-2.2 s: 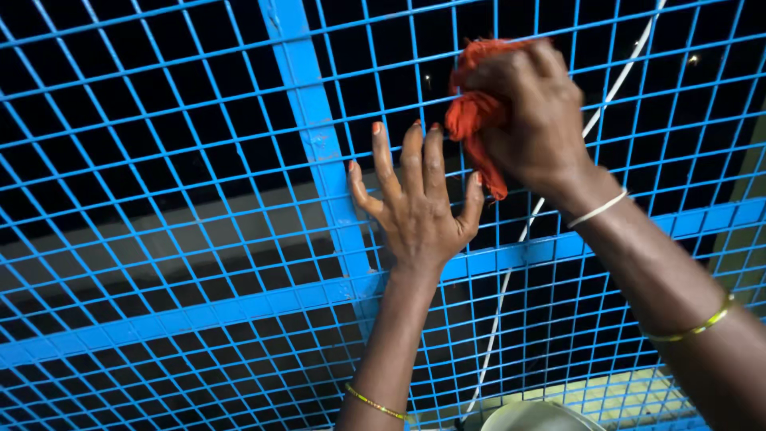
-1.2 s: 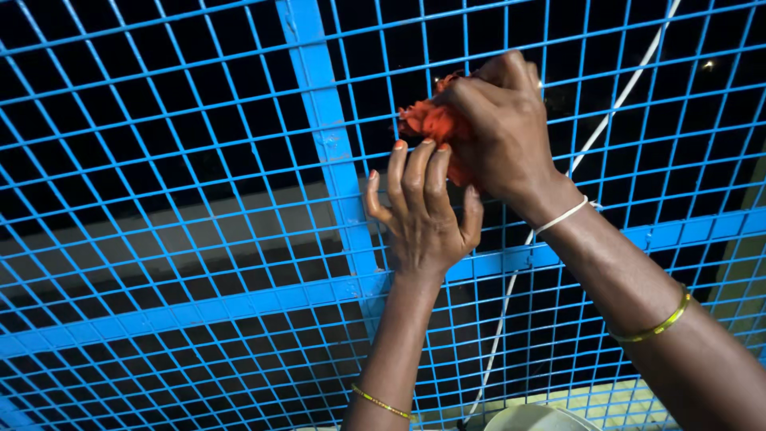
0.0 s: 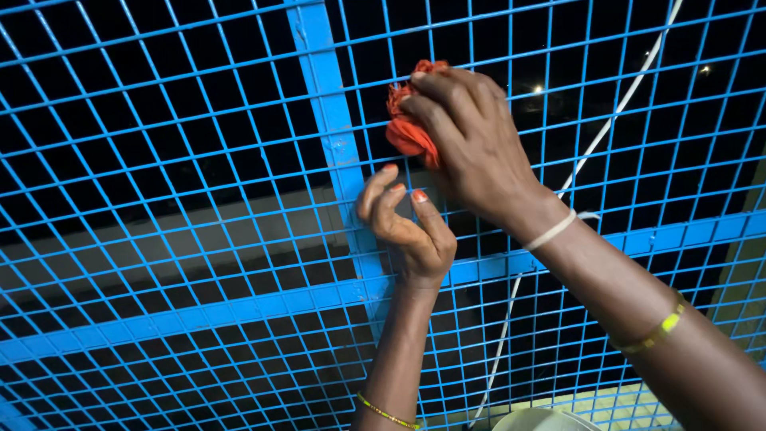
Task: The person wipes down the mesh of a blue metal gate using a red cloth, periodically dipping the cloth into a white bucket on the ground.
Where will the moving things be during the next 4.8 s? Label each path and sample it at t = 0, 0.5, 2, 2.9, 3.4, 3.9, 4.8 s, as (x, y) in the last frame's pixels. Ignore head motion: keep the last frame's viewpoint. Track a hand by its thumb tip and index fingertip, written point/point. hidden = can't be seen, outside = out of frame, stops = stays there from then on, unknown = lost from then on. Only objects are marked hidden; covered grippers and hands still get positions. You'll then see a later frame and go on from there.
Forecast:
red cloth: (415, 116) (408, 117) (394, 121) (413, 182) (413, 174) (418, 182) (534, 155)
left hand: (420, 191)/(399, 186) (419, 186)/(378, 159) (410, 183)/(338, 155) (380, 198)/(368, 159) (388, 203)/(373, 169) (382, 205)/(379, 167) (403, 215)/(391, 184)
right hand: (411, 138)/(402, 95) (420, 122)/(419, 106) (405, 158)/(369, 103) (417, 210)/(401, 158) (408, 193)/(389, 156) (431, 220)/(418, 179) (540, 172)/(542, 148)

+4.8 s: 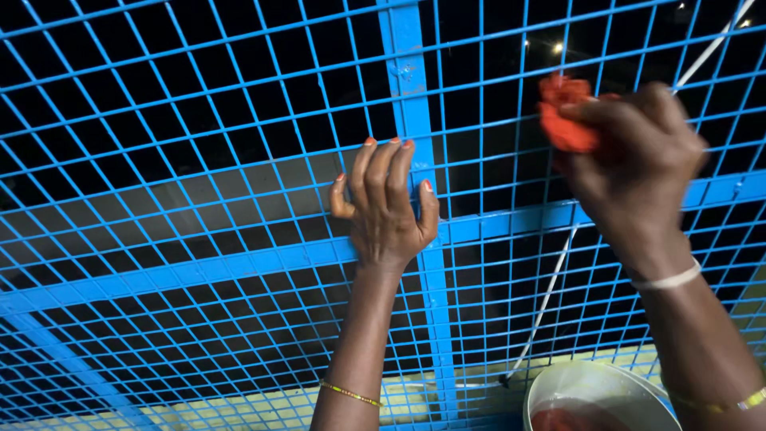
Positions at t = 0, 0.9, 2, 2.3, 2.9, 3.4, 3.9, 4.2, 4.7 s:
red cloth: (571, 117) (498, 202) (494, 236) (457, 237) (521, 233) (627, 222) (545, 230) (616, 227) (627, 216)
left hand: (425, 181)/(413, 148) (393, 180)/(401, 152) (405, 191)/(407, 164) (425, 190)/(412, 160) (398, 197)/(380, 179) (506, 196)/(510, 152) (492, 188)/(477, 155) (479, 192)/(462, 159) (502, 184)/(460, 147)
right hand: (575, 137)/(580, 110) (497, 241)/(472, 198) (504, 278)/(484, 257) (456, 277)/(430, 253) (521, 280)/(500, 246) (630, 268)/(612, 245) (545, 268)/(520, 244) (600, 259)/(586, 245) (630, 266)/(611, 229)

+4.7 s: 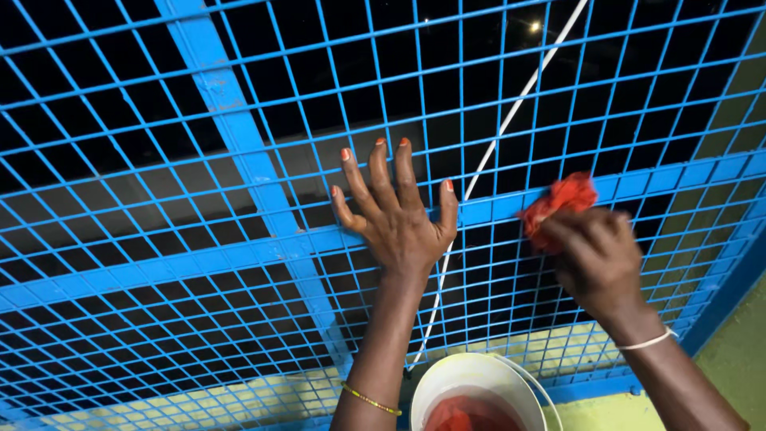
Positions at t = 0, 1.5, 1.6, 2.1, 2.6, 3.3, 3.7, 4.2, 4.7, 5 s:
red cloth: (560, 208) (588, 116) (558, 105) (579, 225) (585, 207) (624, 200) (663, 102) outside (695, 186) (740, 43)
left hand: (443, 180)/(400, 142) (433, 178)/(405, 143) (433, 178)/(404, 143) (522, 178)/(509, 127) (508, 182)/(503, 124) (518, 174)/(532, 116) (552, 163)/(542, 99) (599, 146)/(597, 83) (614, 136)/(619, 82) (656, 158)/(661, 95)
right hand: (563, 256)/(545, 222) (587, 154)/(584, 117) (560, 144)/(550, 99) (606, 258)/(584, 221) (596, 252)/(574, 218) (632, 242)/(617, 201) (652, 159)/(649, 105) (761, 143)/outside (700, 222)/(691, 175) (736, 88)/(754, 31)

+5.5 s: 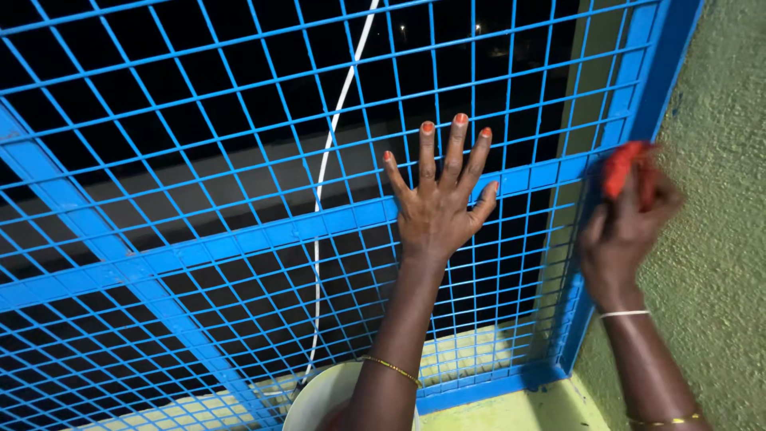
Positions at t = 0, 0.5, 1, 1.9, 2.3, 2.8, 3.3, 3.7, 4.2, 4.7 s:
red cloth: (630, 172) (536, 188) (476, 203) (394, 410) (399, 401) (383, 403) (395, 368) (390, 393) (384, 339) (385, 350)
left hand: (497, 179)/(490, 132) (465, 183)/(488, 133) (437, 241)/(451, 196) (375, 389)/(385, 381) (389, 397)/(383, 380) (366, 376)/(374, 346) (379, 350)/(385, 340) (366, 336)/(365, 318) (394, 381)/(393, 339) (380, 362)/(394, 314)
right hand: (599, 200)/(613, 162) (525, 218)/(521, 190) (465, 230)/(468, 196) (404, 385)/(393, 377) (405, 387)/(400, 384) (406, 389)/(394, 384) (401, 336)/(397, 333) (389, 383)/(388, 376) (405, 316)/(385, 308) (385, 383)/(390, 331)

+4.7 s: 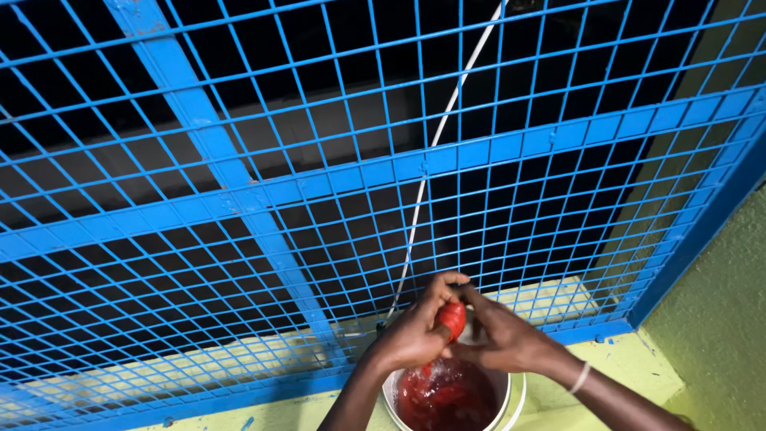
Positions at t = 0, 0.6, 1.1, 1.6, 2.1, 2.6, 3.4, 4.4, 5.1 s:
red cloth: (450, 321) (441, 302) (431, 314) (436, 336) hidden hidden (452, 345) (503, 298) (602, 293)
left hand: (446, 333)/(460, 284) (421, 327)/(410, 296) (431, 319)/(439, 316) (447, 360)/(450, 353) (437, 360)/(436, 323) (434, 350)/(430, 334) (437, 341)/(431, 335) (484, 293)/(486, 280) (550, 298)/(536, 280)
right hand: (451, 354)/(454, 302) (449, 303)/(442, 272) (470, 349)/(444, 286) (459, 351)/(417, 309) (458, 363)/(452, 329) (456, 354)/(457, 338) (460, 351)/(448, 330) (521, 298)/(511, 283) (604, 255)/(622, 269)

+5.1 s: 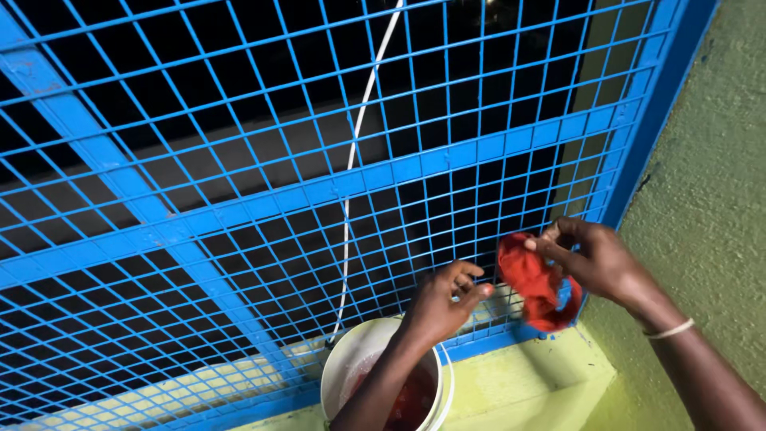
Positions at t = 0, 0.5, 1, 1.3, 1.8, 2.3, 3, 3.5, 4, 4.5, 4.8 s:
red cloth: (536, 281) (523, 264) (509, 271) (550, 268) (543, 241) (547, 204) (567, 226) (574, 201) (568, 167) (559, 244) (548, 198)
left hand: (491, 290)/(480, 274) (470, 253)/(473, 256) (477, 214)/(480, 215) (489, 235)/(487, 234) (529, 252)/(520, 234) (502, 196)/(495, 147) (522, 203)/(531, 166) (533, 212)/(533, 171) (531, 218)/(544, 182) (538, 236)/(546, 192) (520, 214)/(523, 187)
right hand: (535, 246)/(553, 258) (565, 226)/(571, 220) (511, 290)/(516, 281) (577, 269)/(567, 225) (529, 265)/(532, 238) (545, 238)/(523, 207) (571, 244)/(568, 217) (554, 232)/(568, 203) (551, 183)/(577, 145) (571, 271)/(552, 238) (539, 220)/(546, 191)

